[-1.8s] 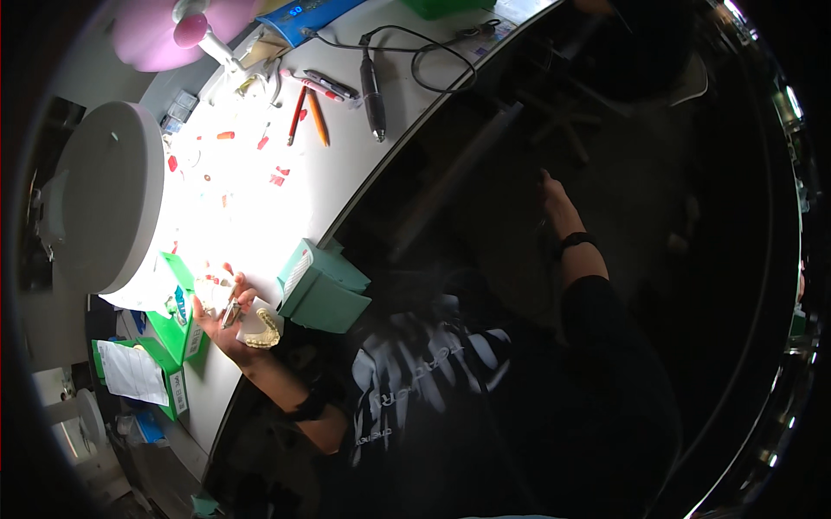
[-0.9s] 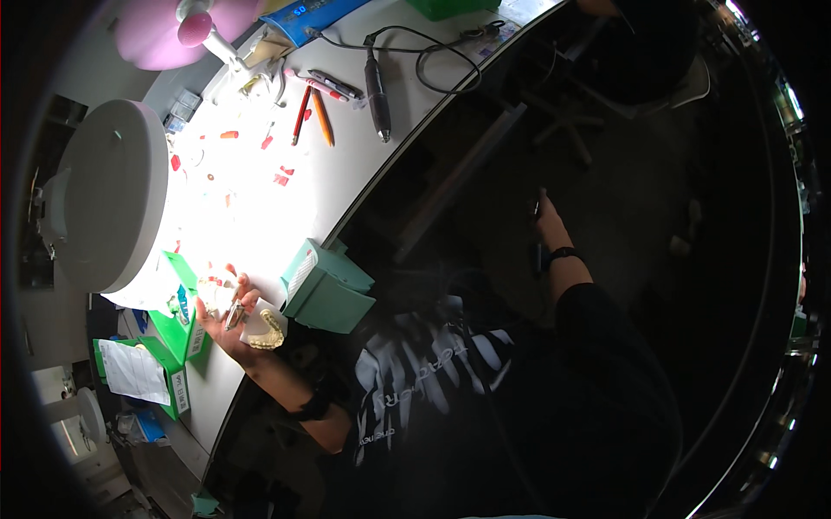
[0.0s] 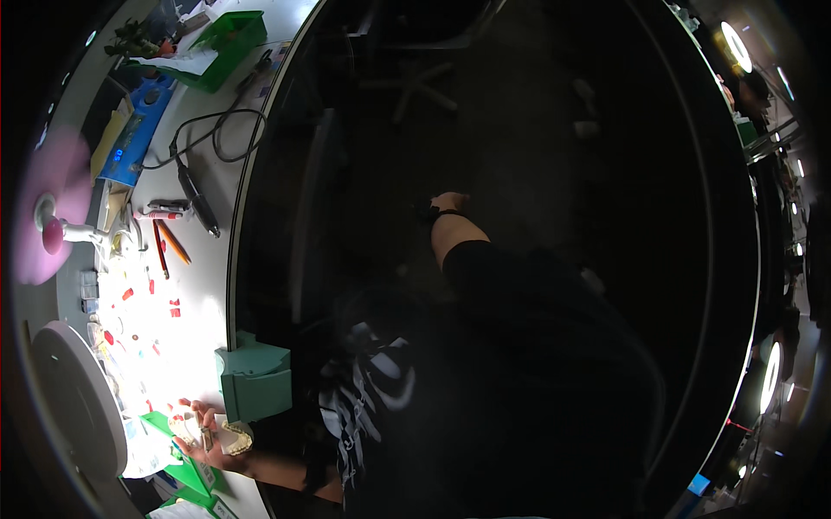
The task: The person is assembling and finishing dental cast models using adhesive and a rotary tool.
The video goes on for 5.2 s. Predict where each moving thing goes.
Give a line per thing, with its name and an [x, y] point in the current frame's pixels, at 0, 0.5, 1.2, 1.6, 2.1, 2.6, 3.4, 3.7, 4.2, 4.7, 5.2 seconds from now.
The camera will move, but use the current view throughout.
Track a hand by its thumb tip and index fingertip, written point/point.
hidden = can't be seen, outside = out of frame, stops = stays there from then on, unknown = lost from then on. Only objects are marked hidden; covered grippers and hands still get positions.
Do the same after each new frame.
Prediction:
hinged dental cast model: [226, 435] [222, 433] [226, 433] hidden hidden hidden [180, 382] [169, 364] [172, 371] [183, 369] [186, 370]
left hand: [177, 434]/[180, 398] [175, 434]/[178, 394] [176, 438]/[172, 399] [217, 203]/[242, 169] [167, 284]/[179, 251] [144, 362]/[148, 332] [192, 381]/[162, 372] [187, 371]/[156, 381] [198, 367]/[154, 400] [203, 366]/[162, 387] [198, 371]/[161, 378]
right hand: [461, 192]/[443, 196] [435, 173]/[421, 185] [308, 135]/[296, 130] [289, 209]/[296, 198] [259, 216]/[259, 211] [213, 409]/[189, 397] [185, 378]/[156, 352] [172, 372]/[151, 349] [188, 387]/[158, 354] [203, 377]/[163, 355] [206, 372]/[157, 344]

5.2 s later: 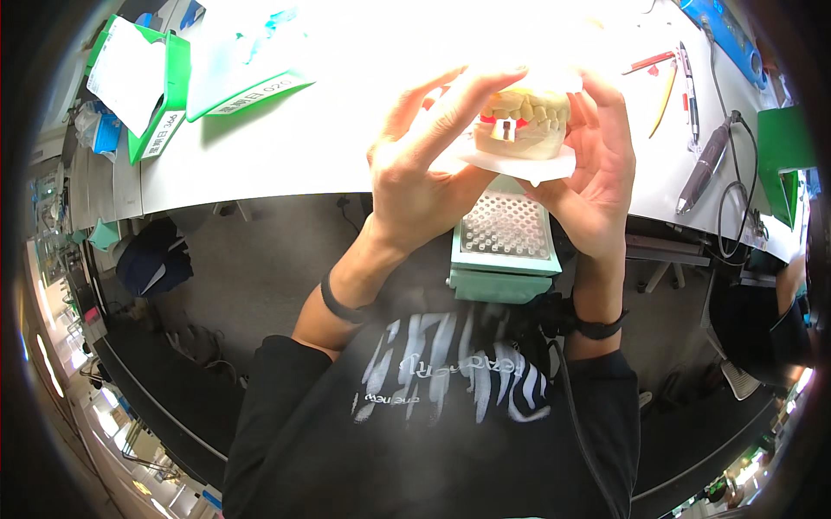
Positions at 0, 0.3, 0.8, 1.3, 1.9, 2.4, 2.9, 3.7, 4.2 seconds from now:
hinged dental cast model: [519, 125] [517, 112] [530, 118] [527, 112] [521, 112] [511, 116] [499, 116] [521, 121] [495, 97]
left hand: [504, 138]/[517, 67] [507, 141]/[487, 55] [527, 156]/[489, 35] [519, 138]/[530, 50] [531, 153]/[479, 29] [533, 171]/[544, 139] [505, 147]/[523, 135] [508, 147]/[507, 122] [352, 101]/[356, 81]
right hand: [514, 169]/[568, 60] [512, 163]/[555, 62] [516, 164]/[578, 71] [526, 171]/[551, 93] [540, 159]/[538, 82] [527, 164]/[532, 72] [535, 144]/[541, 89] [555, 127]/[602, 75] [524, 120]/[583, 82]

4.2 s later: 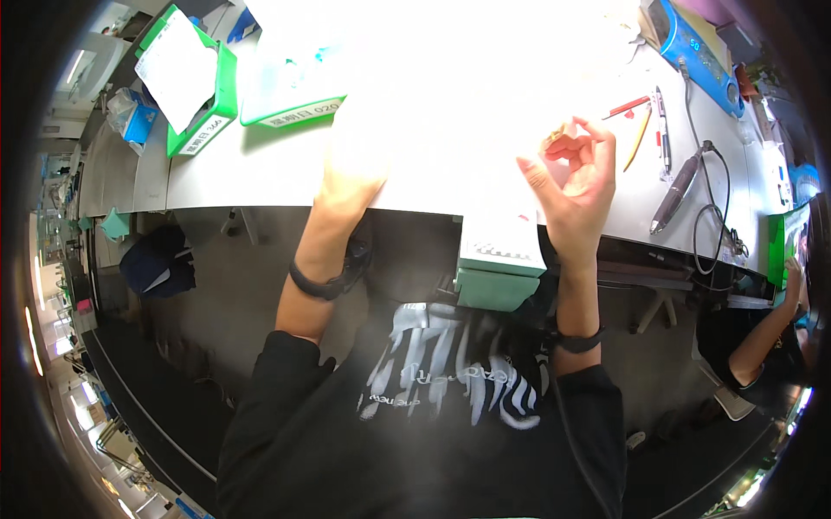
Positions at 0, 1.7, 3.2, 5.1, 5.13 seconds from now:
hinged dental cast model: [500, 140] [499, 165] [453, 158] [446, 152] [455, 149]
left hand: [385, 135]/[391, 119] [446, 140]/[440, 114] [453, 220]/[426, 159] [474, 177]/[416, 120] [479, 176]/[423, 118]
right hand: [522, 159]/[569, 128] [595, 151]/[587, 140] [490, 128]/[508, 83] [465, 80]/[463, 89] [457, 68]/[448, 82]

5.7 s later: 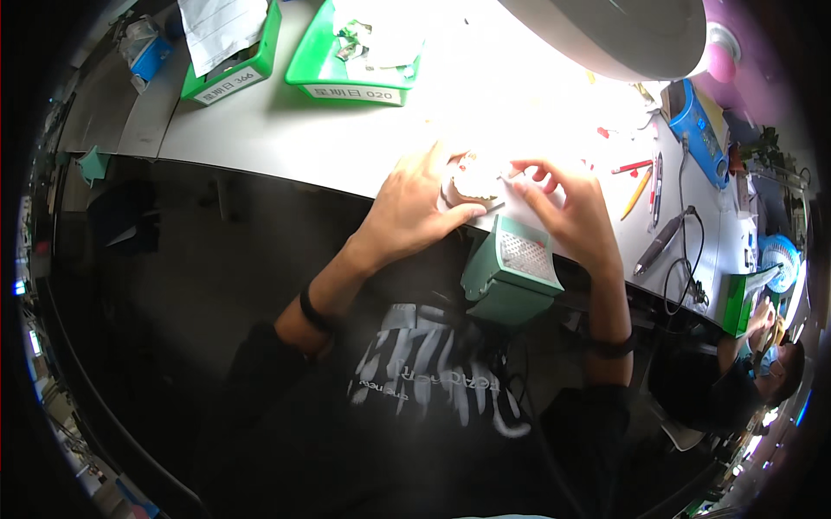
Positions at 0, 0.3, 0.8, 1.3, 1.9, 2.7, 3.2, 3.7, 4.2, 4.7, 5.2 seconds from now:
hinged dental cast model: [473, 186] [494, 177] [533, 163] [530, 181] [522, 191] [517, 180] stops
left hand: [481, 210]/[459, 140] [513, 192]/[487, 146] [545, 187]/[541, 131] [518, 178]/[522, 165] [510, 195]/[516, 187] [426, 136]/[423, 128] [412, 125]/[411, 117] [413, 127]/[411, 121] [415, 128]/[410, 119] [414, 123]/[415, 107] [434, 104]/[421, 99]
right hand: [518, 185]/[514, 162] [512, 211]/[521, 172] [547, 187]/[551, 156] [591, 189]/[604, 176] [590, 189]/[594, 178] [616, 184]/[621, 165] [599, 184]/[594, 172] [598, 184]/[593, 172] [597, 191]/[594, 177] [594, 183]/[594, 172] [594, 147]/[590, 147]

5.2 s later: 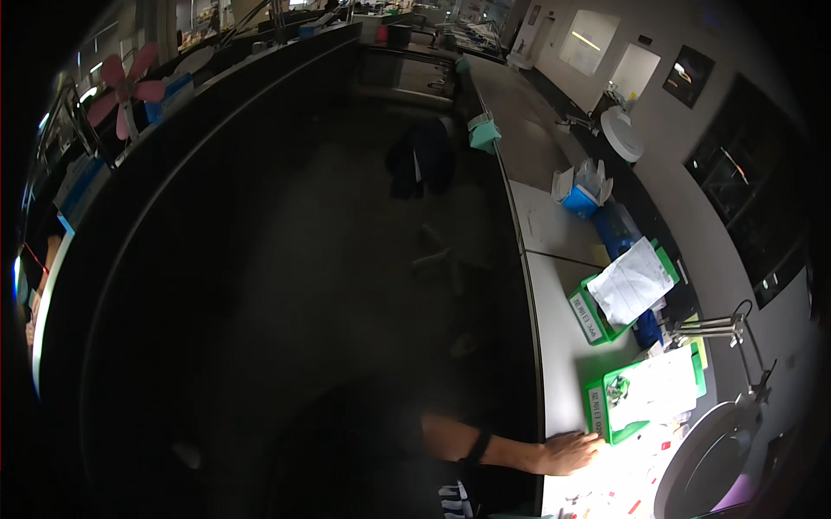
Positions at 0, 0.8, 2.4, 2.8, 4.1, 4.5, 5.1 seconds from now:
red articulating paper strip: hidden hidden hidden [570, 508] outside outside outside
left hand: [582, 461]/[582, 452] [589, 479]/[583, 476] [575, 505]/[586, 504] [576, 516]/[583, 512] [574, 514]/[588, 509] [564, 514]/[574, 515] [560, 514]/[570, 515]
right hand: outside outside [566, 513]/[568, 515] [571, 517]/[574, 516] outside outside outside

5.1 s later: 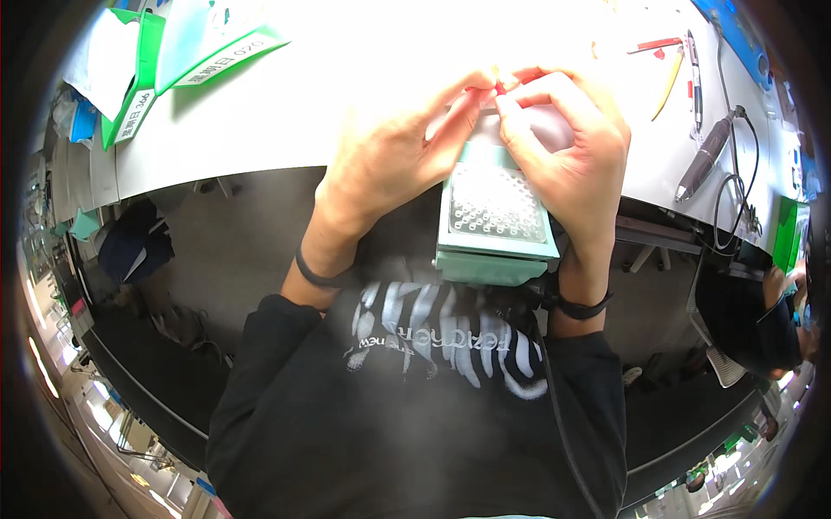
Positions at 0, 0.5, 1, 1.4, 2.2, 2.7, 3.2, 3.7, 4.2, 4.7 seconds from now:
dark rotary handpiece: [704, 158] [704, 158] [704, 158] [704, 158] [704, 158] [698, 138] [716, 165] [717, 168] [718, 170] [709, 192]
red articulating paper strip: [501, 87] [497, 82] [495, 83] [479, 80] [538, 67] [575, 62] stops
left hand: [471, 105]/[481, 84] [471, 95]/[479, 83] [464, 100]/[478, 85] [447, 87]/[461, 72] [456, 105]/[465, 96] [356, 90]/[353, 82] [329, 40]/[327, 15] outside outside outside
right hand: [511, 107]/[522, 104] [507, 112]/[516, 101] [509, 114]/[516, 102] [509, 124]/[514, 101] [723, 148]/[726, 154] [701, 115]/[718, 124] [732, 142]/[728, 131] [729, 150]/[729, 137] [736, 158]/[734, 146] [733, 212]/[719, 159]

